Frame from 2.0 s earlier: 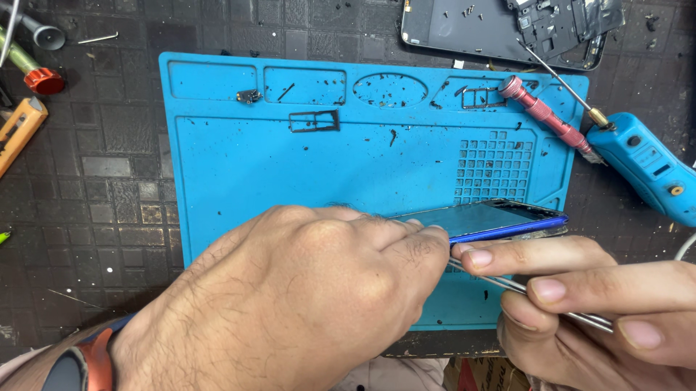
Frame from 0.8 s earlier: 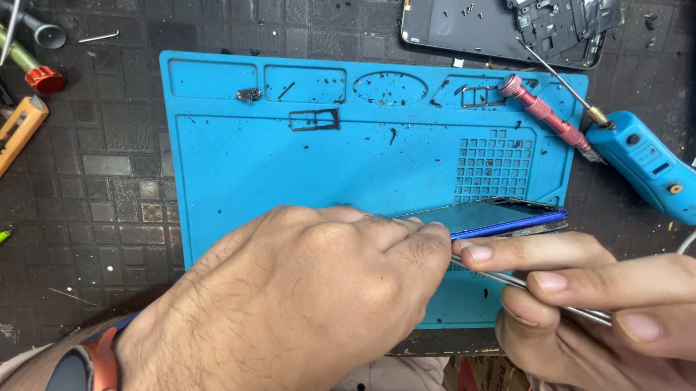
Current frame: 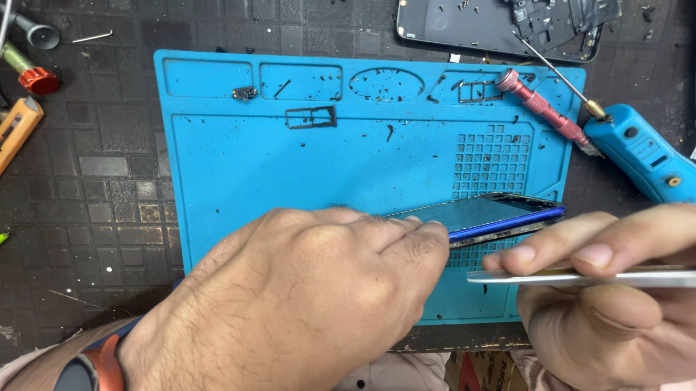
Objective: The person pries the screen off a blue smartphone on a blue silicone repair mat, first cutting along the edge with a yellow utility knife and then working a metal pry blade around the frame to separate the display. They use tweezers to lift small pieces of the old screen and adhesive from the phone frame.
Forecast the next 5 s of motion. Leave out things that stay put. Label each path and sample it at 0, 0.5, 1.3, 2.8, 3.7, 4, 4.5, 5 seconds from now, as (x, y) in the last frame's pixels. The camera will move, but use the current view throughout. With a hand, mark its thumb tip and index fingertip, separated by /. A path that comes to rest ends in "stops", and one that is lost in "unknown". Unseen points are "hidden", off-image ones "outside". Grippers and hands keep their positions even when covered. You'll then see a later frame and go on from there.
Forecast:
blue smartphone: (448, 218) (448, 226) (444, 220) (444, 220) (432, 228) (432, 217) (433, 218) (441, 216)
metal tweezers: (598, 278) (592, 328) (513, 348) (510, 342) (493, 278) (508, 277) (517, 277) (501, 277)
left hand: (410, 269)/(407, 255) (396, 287)/(414, 245) (389, 282)/(415, 240) (392, 283)/(414, 244) (397, 294)/(408, 260) (399, 290)/(416, 244) (422, 276)/(417, 256) (425, 264)/(427, 249)
right hand: (621, 300)/(598, 255) (521, 305)/(583, 298) (482, 305)/(553, 340) (482, 293)/(547, 331) (460, 271)/(468, 225) (450, 262)/(465, 208) (446, 266)/(468, 219) (438, 244)/(465, 230)

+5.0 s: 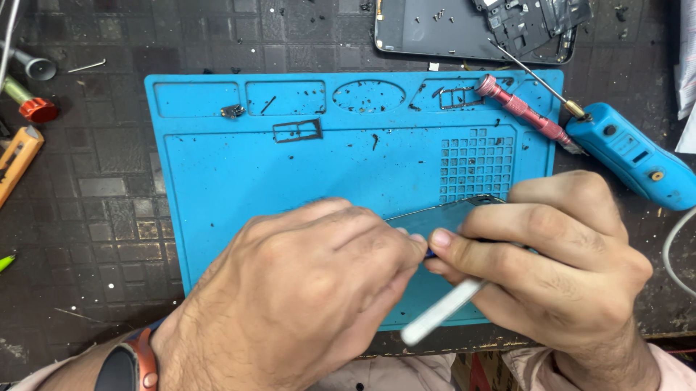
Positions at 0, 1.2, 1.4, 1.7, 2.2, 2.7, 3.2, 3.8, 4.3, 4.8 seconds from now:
blue smartphone: (418, 226) (395, 266) (396, 265) (399, 269) (412, 257) (428, 257) (452, 243) (454, 233) (419, 239) (420, 230)
metal tweezers: (478, 282) (470, 329) (472, 331) (475, 335) (481, 332) (534, 299) (533, 293) (559, 284) (530, 283) (611, 324)
left hand: (402, 273)/(402, 259) (366, 302)/(369, 278) (358, 296)/(367, 282) (377, 303)/(380, 287) (396, 294)/(399, 284) (408, 282)/(408, 276) (451, 285)/(456, 258) (441, 265)/(442, 243) (387, 268)/(386, 246) (425, 263)/(374, 161)
right hand: (419, 252)/(441, 238) (434, 286)/(428, 279) (437, 291)/(428, 283) (435, 284)/(428, 278) (436, 291)/(434, 275) (457, 269)/(484, 247) (469, 269)/(488, 241) (487, 250)/(519, 223) (458, 239)/(479, 224) (473, 266)/(501, 230)

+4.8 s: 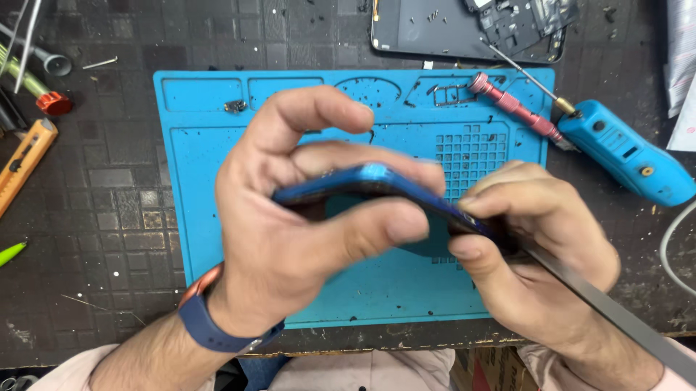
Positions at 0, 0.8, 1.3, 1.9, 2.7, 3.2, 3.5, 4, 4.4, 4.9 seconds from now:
blue smartphone: (400, 200) (401, 217) (397, 216) (370, 207) (364, 196) (381, 211) (382, 214) (382, 211) stops
metal tweezers: (582, 288) (550, 174) (528, 175) (577, 234) (535, 257) (500, 187) (500, 186) (506, 187) stops
left hand: (400, 222)/(355, 131) (425, 201)/(421, 161) (428, 202)/(420, 167) (389, 178)/(386, 152) (383, 171)/(377, 144) (405, 191)/(397, 155) (409, 194)/(401, 157) (405, 190)/(398, 153) stops
right hand: (454, 239)/(481, 205) (469, 223)/(464, 212) (460, 223)/(457, 218) (444, 233)/(445, 216) (430, 232)/(434, 214) (443, 230)/(439, 230) (441, 231)/(438, 227) (444, 227)/(443, 230) (441, 223)/(440, 229) (439, 222)/(439, 228)

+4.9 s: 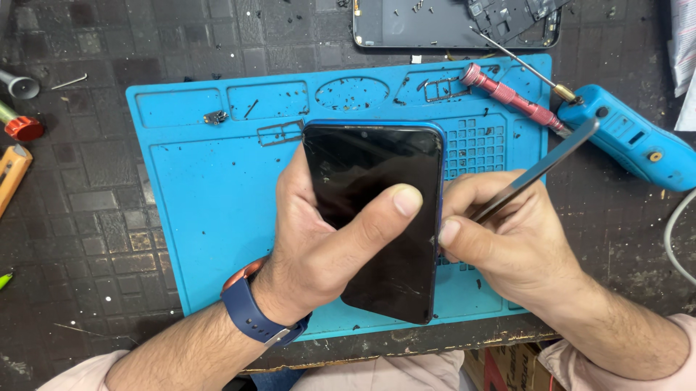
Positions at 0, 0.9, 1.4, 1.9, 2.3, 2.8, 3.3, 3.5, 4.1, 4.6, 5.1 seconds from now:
blue smartphone: (378, 220) (377, 222) (373, 211) (458, 250) (428, 220) (421, 224) (415, 220) (415, 230) (416, 229) (432, 221) (375, 230)
metal tweezers: (519, 185) (509, 188) (550, 259) (543, 305) (502, 267) (491, 289) (472, 288) (474, 295) (472, 284) (516, 274) (483, 203)
left hand: (403, 200)/(392, 159) (398, 204)/(390, 161) (392, 230)/(358, 166) (429, 252)/(438, 237) (416, 238)/(418, 210) (402, 226)/(413, 207) (401, 225)/(411, 202) (403, 235)/(410, 212) (402, 239)/(405, 217) (419, 260)/(394, 182) (389, 193)/(386, 150)
right hand: (444, 229)/(444, 234) (444, 238)/(442, 235) (445, 264)/(465, 225) (470, 245)/(492, 217) (451, 224)/(470, 216) (448, 227)/(456, 226) (450, 225)/(448, 224) (450, 231)/(451, 233) (455, 226)/(450, 229) (462, 236)/(492, 212) (462, 241)/(439, 233)

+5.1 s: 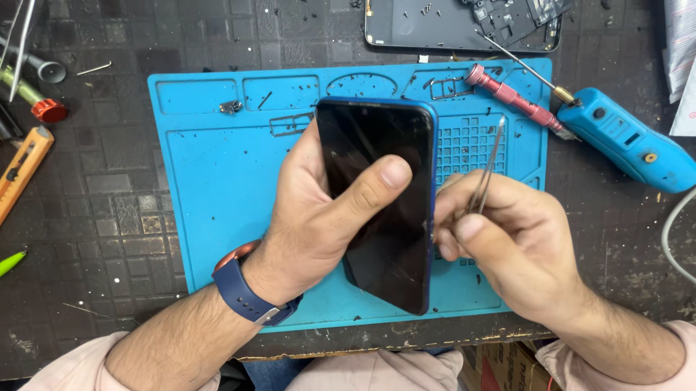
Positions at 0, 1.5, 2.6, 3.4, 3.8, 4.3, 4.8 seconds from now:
blue smartphone: (381, 204) (377, 207) (374, 210) (376, 206) (378, 209) (358, 198) (349, 191)
metal tweezers: (483, 187) (482, 174) (474, 180) (481, 175) (479, 180) (451, 209) (447, 223)
left hand: (395, 167)/(393, 132) (404, 176)/(383, 127) (398, 176)/(381, 128) (409, 180)/(381, 128) (410, 183)/(382, 131) (375, 160)/(356, 126) (361, 152)/(345, 118)
right hand: (462, 222)/(440, 216) (438, 216)/(440, 221) (434, 224)/(436, 224) (442, 208)/(439, 206) (437, 225)/(443, 218) (422, 248)/(424, 238) (426, 262)/(414, 247)

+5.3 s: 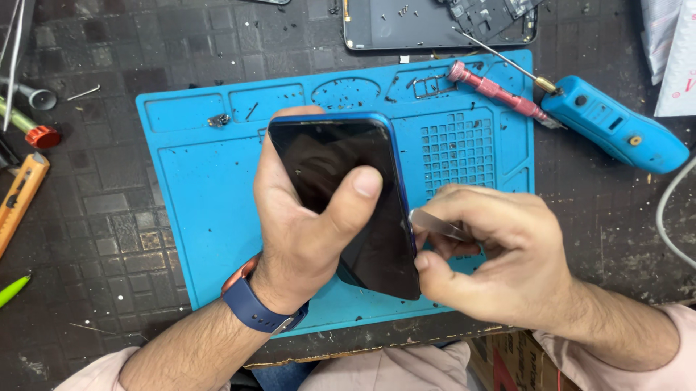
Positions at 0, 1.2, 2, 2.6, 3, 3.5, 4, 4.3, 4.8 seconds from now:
blue smartphone: (353, 204) (328, 177) (325, 170) (318, 169) (323, 170) (321, 164) (315, 154) stops
metal tweezers: (448, 228) (373, 183) (377, 180) (374, 178) (376, 181) (373, 174) (377, 160) (382, 151) (386, 135)
left hand: (368, 177)/(334, 126) (330, 197)/(290, 122) (329, 190)/(293, 115) (322, 194)/(290, 112) (322, 192)/(285, 112) (322, 187)/(287, 118) (336, 168)/(292, 115) (344, 161)/(288, 106) (346, 148)/(286, 108)
right hand: (424, 255)/(418, 224) (377, 218)/(372, 175) (380, 216)/(376, 172) (373, 222)/(371, 179) (378, 218)/(380, 176) (375, 213)/(378, 171) (381, 195)/(382, 157) (389, 185)/(383, 147) (395, 166)/(380, 142)

